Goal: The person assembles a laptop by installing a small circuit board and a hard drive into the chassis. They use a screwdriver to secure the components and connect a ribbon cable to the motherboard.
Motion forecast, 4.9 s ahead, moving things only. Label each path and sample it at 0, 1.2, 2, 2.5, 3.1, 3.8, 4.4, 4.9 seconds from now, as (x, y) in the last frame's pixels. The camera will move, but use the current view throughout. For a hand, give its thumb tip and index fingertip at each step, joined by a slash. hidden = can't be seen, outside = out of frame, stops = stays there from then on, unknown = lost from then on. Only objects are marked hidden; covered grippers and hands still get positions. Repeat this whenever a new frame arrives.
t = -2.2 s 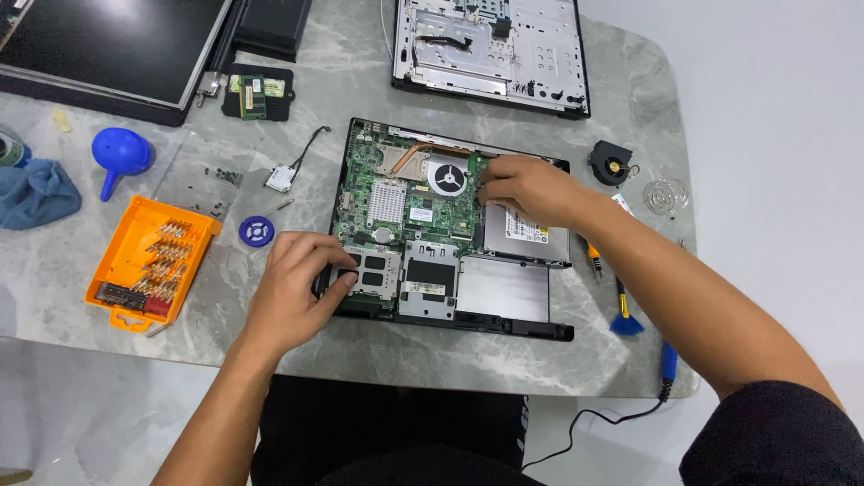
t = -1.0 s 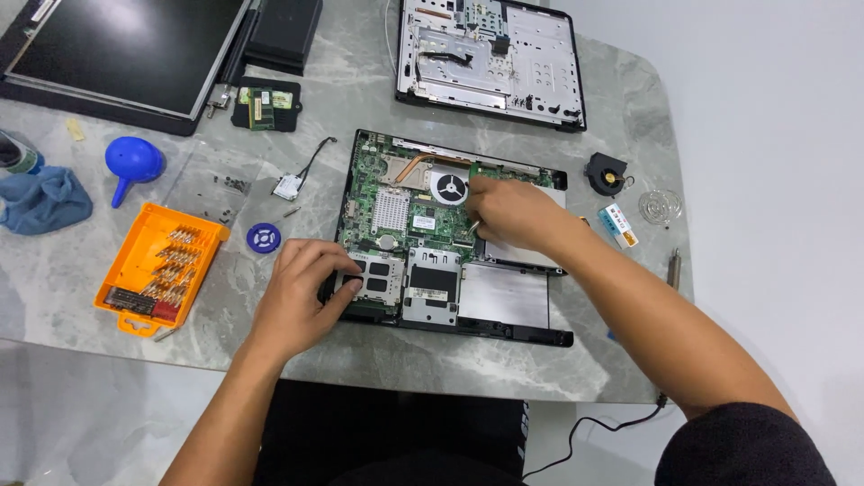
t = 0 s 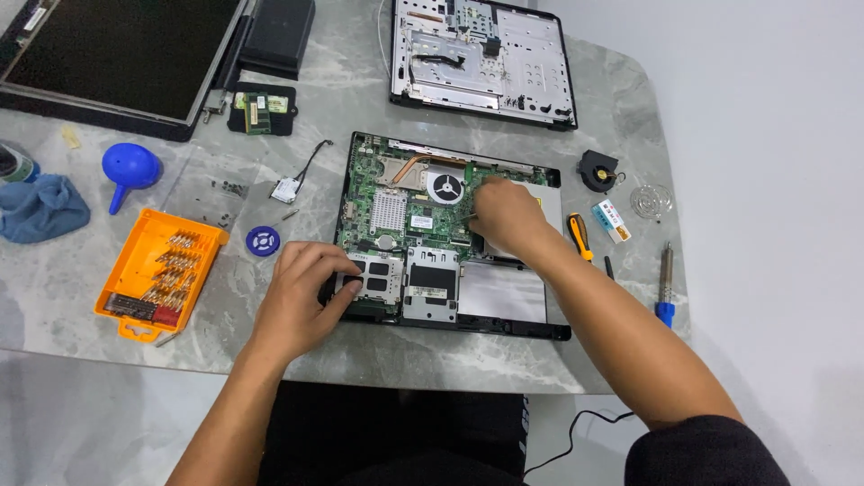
metal tweezers: hidden (503, 222) (488, 221) (485, 226) (484, 228) (489, 225) (499, 202) (305, 167)
left hand: (355, 284)/(357, 275) (366, 273)/(369, 266) (465, 233)/(464, 222) (464, 233)/(465, 220) (464, 234)/(469, 222) (464, 235)/(466, 213) (361, 250)/(365, 224) (343, 292)/(338, 267)
right hand: (475, 225)/(484, 216) (510, 221)/(504, 214) (504, 221)/(497, 214) (495, 222)/(492, 218) (498, 227)/(494, 221) (499, 221)/(497, 219) (500, 202)/(492, 198) (313, 167)/(309, 162)

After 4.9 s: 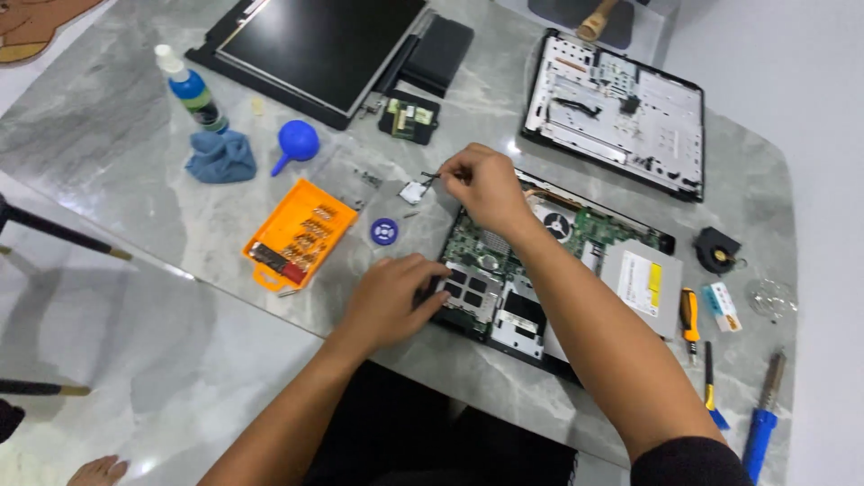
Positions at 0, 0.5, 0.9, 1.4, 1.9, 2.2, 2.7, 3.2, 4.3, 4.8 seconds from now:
silver optical drive: (640, 286) (640, 286) (640, 286) (640, 286) (634, 283) (622, 277) stops
metal tweezers: (437, 175) (383, 169) hidden hidden hidden hidden hidden (463, 199) (387, 149) (393, 164)
left hand: (446, 297)/(447, 272) (442, 290)/(444, 274) (441, 297)/(446, 273) (462, 334)/(461, 259) (466, 345)/(466, 258) (466, 345)/(468, 260) (464, 344)/(467, 260) (461, 344)/(462, 261) (460, 344)/(459, 278) (460, 340)/(456, 273)
right hand: (445, 177)/(443, 172) (391, 169)/(387, 167) (417, 151)/(414, 146) (676, 300)/(676, 313) (639, 302)/(666, 315) (639, 303)/(672, 321) (650, 277)/(663, 284) (474, 205)/(463, 193) (390, 155)/(380, 143) (382, 179)/(375, 170)

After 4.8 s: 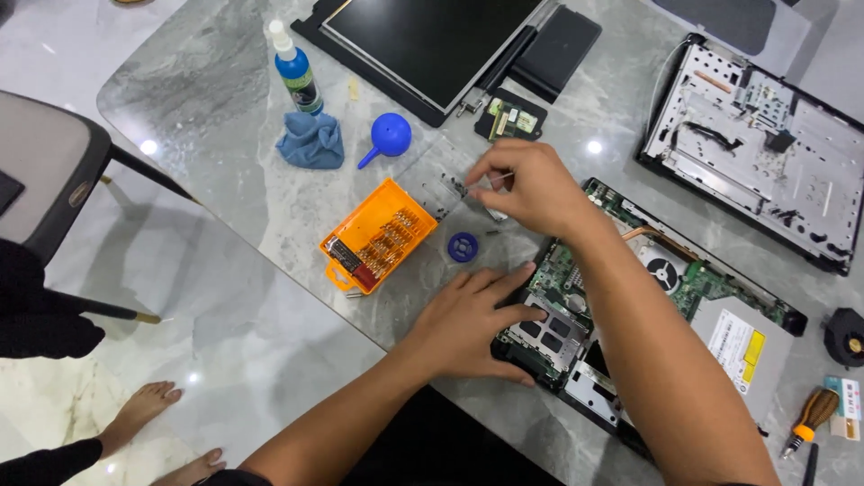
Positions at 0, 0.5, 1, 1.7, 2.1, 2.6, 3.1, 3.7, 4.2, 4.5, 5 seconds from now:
metal tweezers: (491, 180) (469, 180) (546, 165) (570, 182) (555, 182) (504, 152) (463, 170) (459, 170) (472, 152) (579, 121) (575, 140)
left hand: (533, 391)/(539, 313) (530, 387)/(536, 314) (533, 370)/(543, 301) (474, 281)/(476, 268) (469, 278)/(479, 266) (471, 278)/(469, 254) (471, 281)/(468, 260) (470, 280)/(468, 260) (472, 282)/(470, 262) stops
right hand: (476, 193)/(471, 184) (471, 186)/(459, 181) (524, 169)/(522, 162) (570, 184)/(568, 176) (559, 190)/(555, 179) (493, 150)/(486, 141) (470, 169)/(469, 158) (458, 172)/(454, 161) (479, 145)/(484, 134) (585, 118)/(593, 113) (569, 135)/(580, 128)

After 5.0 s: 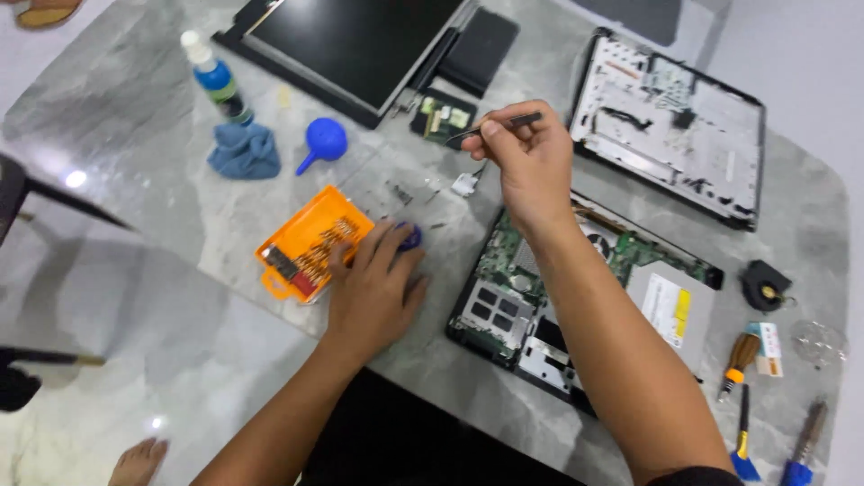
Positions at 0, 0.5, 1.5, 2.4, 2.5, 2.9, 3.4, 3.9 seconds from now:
metal tweezers: (494, 127) (408, 175) (734, 317) (591, 258) (517, 225) (419, 187) (421, 192) (466, 170)
left hand: (424, 276)/(419, 254) (421, 275)/(413, 252) (433, 269)/(430, 248) (419, 264)/(397, 214) (416, 259)/(393, 215) (414, 257)/(390, 212) (415, 257)/(388, 212) (409, 244)/(394, 216)
right hand: (487, 123)/(497, 115) (408, 175)/(408, 168) (750, 325)/(757, 321) (601, 256)/(604, 251) (526, 223)/(527, 216) (422, 190)/(418, 185) (424, 199)/(414, 191) (470, 167)/(472, 161)

